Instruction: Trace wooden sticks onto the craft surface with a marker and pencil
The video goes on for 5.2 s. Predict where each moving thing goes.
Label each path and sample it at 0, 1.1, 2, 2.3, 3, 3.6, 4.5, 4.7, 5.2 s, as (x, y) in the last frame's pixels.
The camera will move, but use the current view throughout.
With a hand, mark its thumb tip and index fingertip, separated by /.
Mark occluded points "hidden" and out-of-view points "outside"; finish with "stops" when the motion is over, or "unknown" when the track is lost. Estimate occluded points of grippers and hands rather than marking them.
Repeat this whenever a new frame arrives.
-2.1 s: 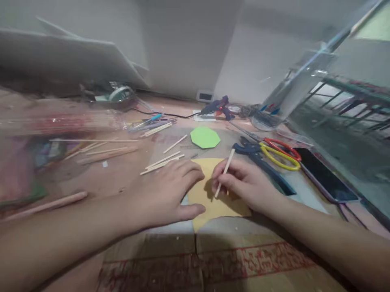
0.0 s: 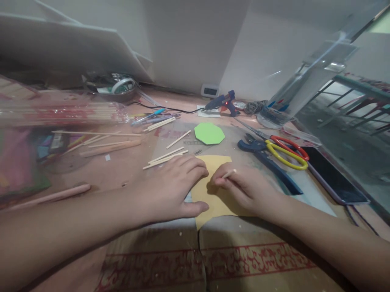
short wooden stick: (227, 175) (230, 160) (222, 163) (215, 170) (231, 187) (229, 179) (226, 191) (230, 167) (226, 166)
left hand: (205, 206)/(206, 177) (204, 204)/(207, 177) (214, 186)/(208, 185) (200, 164)/(195, 178) (204, 199)/(208, 173) (203, 199)/(207, 174) (201, 198)/(206, 174) (201, 199)/(205, 173) (211, 186)/(212, 183)
right hand: (218, 173)/(215, 183) (219, 165)/(219, 174) (224, 163)/(223, 163) (221, 174)/(217, 175) (223, 188)/(219, 195) (221, 186)/(219, 192) (220, 188)/(217, 195) (222, 176)/(222, 179) (223, 162)/(222, 172)

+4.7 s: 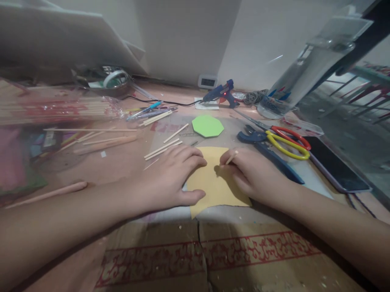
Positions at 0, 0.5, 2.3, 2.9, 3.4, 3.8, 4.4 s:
short wooden stick: (176, 133) (176, 133) (173, 124) (239, 163) (239, 176) (236, 181) (233, 167)
left hand: (201, 193)/(205, 167) (211, 180)/(211, 176) (167, 135)/(163, 141) (204, 175)/(210, 168) (204, 194)/(205, 168) stops
right hand: (222, 169)/(222, 172) (222, 154)/(221, 165) (220, 166)/(215, 166) (248, 137)/(238, 158) (227, 180)/(228, 191) (226, 173)/(226, 185) (224, 174)/(224, 185)

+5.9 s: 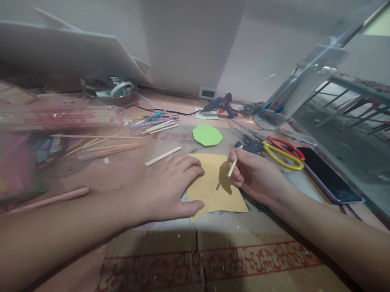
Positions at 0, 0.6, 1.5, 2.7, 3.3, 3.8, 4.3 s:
short wooden stick: (235, 162) (223, 168) (233, 176) (226, 187) (226, 168) (226, 164) (227, 162)
left hand: (201, 204)/(203, 176) (201, 177)/(195, 184) (200, 201)/(207, 177) (199, 200)/(205, 182) (199, 198)/(205, 180) (199, 200)/(205, 181) (205, 184)/(207, 179)
right hand: (233, 149)/(232, 161) (223, 168)/(220, 170) (221, 181)/(219, 190) (218, 183)/(214, 191) (218, 179)/(215, 185) (217, 172)/(216, 178) (225, 159)/(224, 166)

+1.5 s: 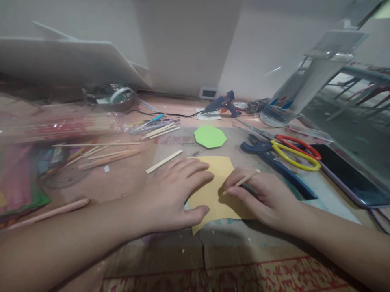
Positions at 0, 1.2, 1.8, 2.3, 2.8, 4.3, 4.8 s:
short wooden stick: (241, 182) (234, 194) (232, 172) (232, 168) (233, 166) (211, 184) (161, 131)
left hand: (205, 209)/(212, 182) (204, 208)/(211, 188) (204, 206)/(210, 186) (205, 208)/(210, 186) (210, 191)/(212, 185) (200, 181)/(191, 187) (164, 153)/(155, 155)
right hand: (228, 188)/(226, 197) (224, 190)/(220, 199) (224, 185)/(221, 191) (223, 177)/(222, 183) (231, 164)/(230, 171) (230, 171)/(218, 165) (229, 170)/(217, 168)

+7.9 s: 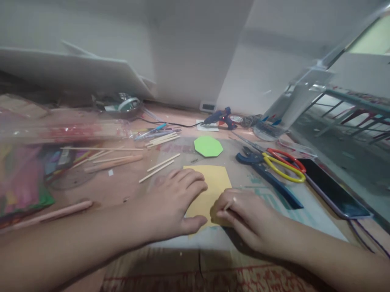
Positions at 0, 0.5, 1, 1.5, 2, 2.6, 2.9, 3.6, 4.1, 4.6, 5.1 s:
short wooden stick: (227, 207) (226, 202) (229, 185) (233, 193) (234, 200) (236, 199) (234, 198) (234, 195) (239, 169) (234, 173) (232, 172)
left hand: (204, 217)/(206, 190) (203, 217)/(207, 191) (203, 218)/(206, 191) (203, 218)/(206, 191) (204, 217)/(206, 190) (204, 216)/(205, 190) (204, 216)/(205, 190) (203, 216)/(205, 189) (201, 214)/(207, 188) (205, 220)/(207, 189) (203, 220)/(206, 183)
right hand: (221, 205)/(219, 214) (221, 201)/(219, 209) (221, 196)/(220, 203) (224, 194)/(222, 204) (225, 201)/(224, 212) (225, 198)/(226, 213) (226, 194)/(228, 209) (225, 192)/(227, 205) (238, 160)/(233, 174) (233, 163)/(228, 175) (231, 163)/(227, 175)

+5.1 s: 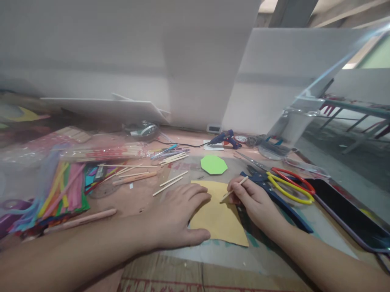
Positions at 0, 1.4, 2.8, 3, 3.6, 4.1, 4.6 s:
short wooden stick: (234, 189) (226, 183) (219, 194) (221, 188) hidden hidden hidden
left hand: (207, 236)/(211, 199) (206, 223)/(208, 197) (210, 225)/(211, 198) (209, 224)/(211, 198) (214, 228)/(212, 199) unknown
right hand: (231, 180)/(230, 192) (221, 182)/(222, 191) (214, 191)/(214, 202) (213, 189)/(214, 199) (220, 190)/(221, 199) unknown

